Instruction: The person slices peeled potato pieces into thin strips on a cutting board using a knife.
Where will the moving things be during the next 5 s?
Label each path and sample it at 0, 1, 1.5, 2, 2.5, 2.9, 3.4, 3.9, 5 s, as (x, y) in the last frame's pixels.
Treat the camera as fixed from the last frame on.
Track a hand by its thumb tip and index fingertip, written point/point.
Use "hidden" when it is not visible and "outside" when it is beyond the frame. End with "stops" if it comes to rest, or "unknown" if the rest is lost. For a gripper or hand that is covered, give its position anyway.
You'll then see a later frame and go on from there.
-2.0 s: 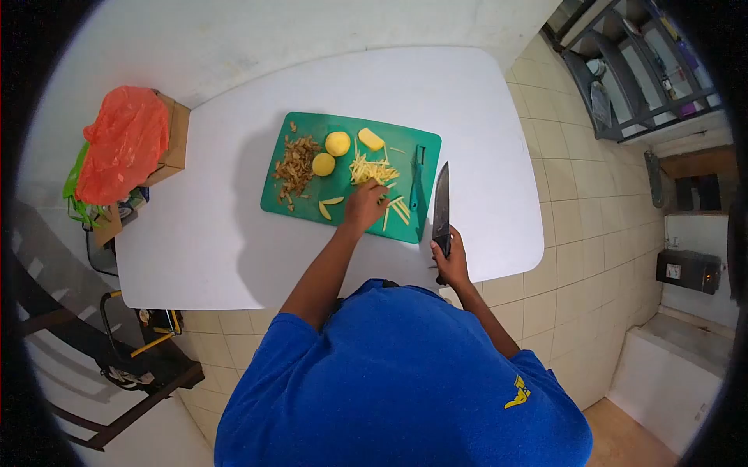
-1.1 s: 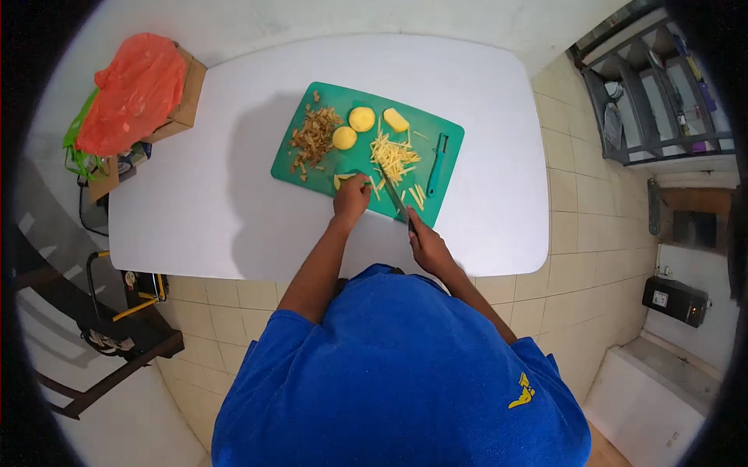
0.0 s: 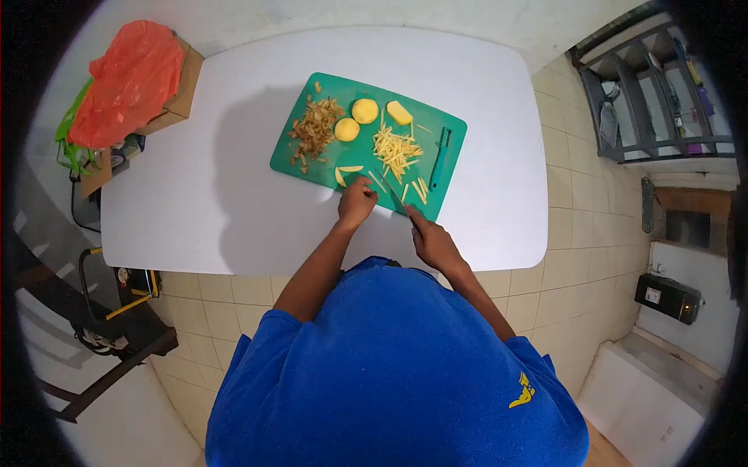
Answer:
left hand: (376, 195)/(369, 183) (371, 186)/(363, 186) (373, 182)/(363, 186) (368, 183)/(362, 183) (368, 182)/(361, 183) (364, 178)/(361, 185) (367, 170)/(365, 186) (359, 173)/(364, 185) (362, 175)/(363, 185)
right hand: (416, 232)/(411, 206) (418, 230)/(412, 205) (416, 230)/(410, 206) (408, 229)/(402, 205) (407, 229)/(402, 204) (405, 230)/(400, 204) (405, 235)/(396, 203) (412, 236)/(405, 209) (409, 232)/(401, 203)

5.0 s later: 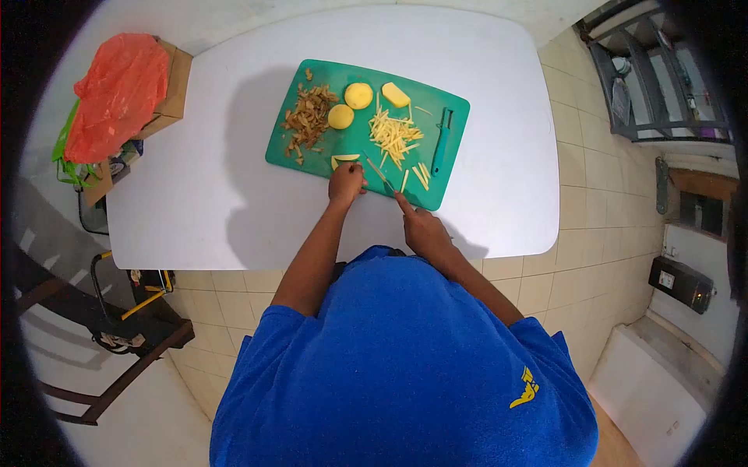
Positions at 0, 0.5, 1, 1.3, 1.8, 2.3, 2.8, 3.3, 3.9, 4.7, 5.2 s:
black-handled kitchen knife: (389, 187) (389, 186) (388, 186) (388, 186) (388, 186) (386, 184) (388, 186) (385, 188) (385, 180) (400, 181) (443, 198)
thin potato strip: (376, 170) (376, 170) (376, 170) (376, 170) (376, 170) (377, 171) (378, 173) (376, 170) (374, 170) (373, 156) (379, 155)
left hand: (359, 163)/(362, 173) (361, 164)/(361, 172) (361, 163)/(361, 173) (362, 164)/(361, 173) (364, 159)/(362, 174) (371, 156)/(364, 166) (372, 156)/(364, 164) (373, 157)/(365, 163) (369, 152)/(365, 163) (364, 162)/(361, 155) (367, 155)/(368, 153)
right hand: (410, 222)/(400, 192) (407, 220)/(400, 192) (409, 221)/(399, 191) (409, 222)/(399, 192) (405, 221)/(398, 192) (406, 221)/(396, 191) (406, 219)/(397, 191) (404, 225)/(397, 197) (401, 214)/(394, 184) (415, 223)/(415, 193) (446, 233)/(452, 207)

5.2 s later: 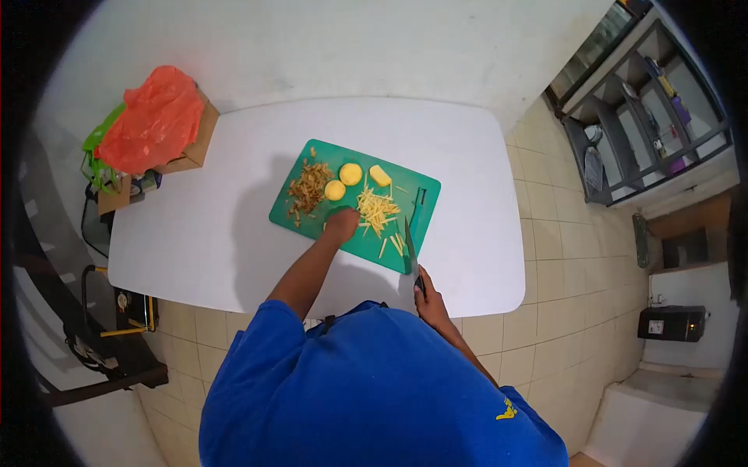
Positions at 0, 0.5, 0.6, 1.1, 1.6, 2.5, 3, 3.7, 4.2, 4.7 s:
black-handled kitchen knife: (414, 258) (393, 209) (392, 204) (417, 192) (433, 266) (386, 252) (372, 254) (369, 254) stops
thin potato strip: (363, 224) (375, 246) (374, 241) hidden hidden hidden hidden hidden hidden hidden
thin potato strip: (382, 248) (382, 248) (382, 248) (382, 248) (376, 236) (357, 237) stops
left hand: (354, 224)/(354, 222) (373, 245)/(372, 247) (368, 242)/(366, 243) (369, 220)/(361, 215) (375, 242)/(370, 241) (353, 240)/(351, 238) stops
right hand: (416, 288)/(421, 266) (377, 234)/(386, 224) (377, 231)/(386, 221) (406, 208)/(414, 206) (424, 280)/(429, 273) (391, 274)/(392, 252) (380, 277)/(379, 254) (374, 279)/(378, 255) stops

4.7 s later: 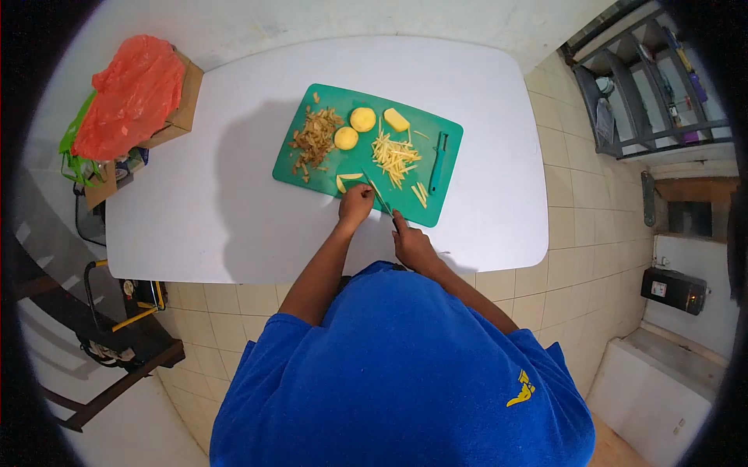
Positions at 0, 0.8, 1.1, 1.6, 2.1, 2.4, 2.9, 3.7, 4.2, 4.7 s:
black-handled kitchen knife: (387, 207) (387, 207) (387, 206) (393, 210) (397, 210) (400, 213) (402, 215) (436, 220) (457, 204) (449, 215)
thin potato strip: (375, 190) (372, 189) (376, 188) (379, 190) (378, 186) (378, 186) (378, 186) (380, 179) (385, 173) hidden
left hand: (371, 190)/(370, 189) (366, 185)/(365, 192) (371, 180)/(368, 196) (376, 178)/(367, 194) (367, 184)/(363, 181) (350, 177)/(357, 165) (356, 202)/(356, 192) (380, 188)/(372, 184) (380, 181)/(374, 180) (389, 160)/(384, 149)
right hand: (393, 235)/(396, 211) (395, 231)/(400, 223) (396, 228)/(401, 224) (399, 226)/(406, 222) (407, 223)/(410, 220) (408, 227)/(412, 219) (412, 236)/(418, 229) (446, 246)/(450, 243) (458, 220)/(459, 219) (451, 230)/(454, 229)

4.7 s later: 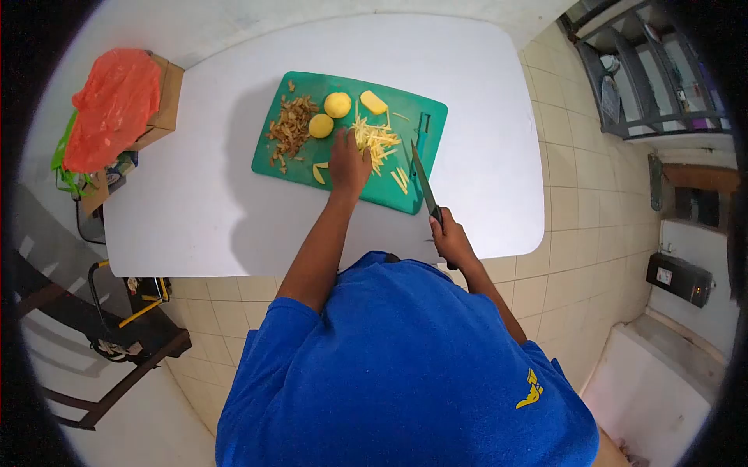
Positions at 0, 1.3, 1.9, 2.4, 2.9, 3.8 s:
black-handled kitchen knife: (430, 202) (387, 197) (387, 202) (389, 200) (399, 196) (397, 197)
thick potato strip: (399, 182) (357, 182) (360, 181) (358, 182) (353, 176) (355, 171)
left hand: (363, 146)/(358, 135) (363, 194)/(357, 185) (357, 201)/(352, 187) (346, 181)/(348, 168) (347, 188)/(344, 187) (358, 179)/(343, 168)
right hand: (432, 218)/(436, 217) (398, 221)/(405, 212) (402, 228)/(403, 209) (402, 227)/(402, 206) (409, 220)/(409, 200) (408, 223)/(409, 204)

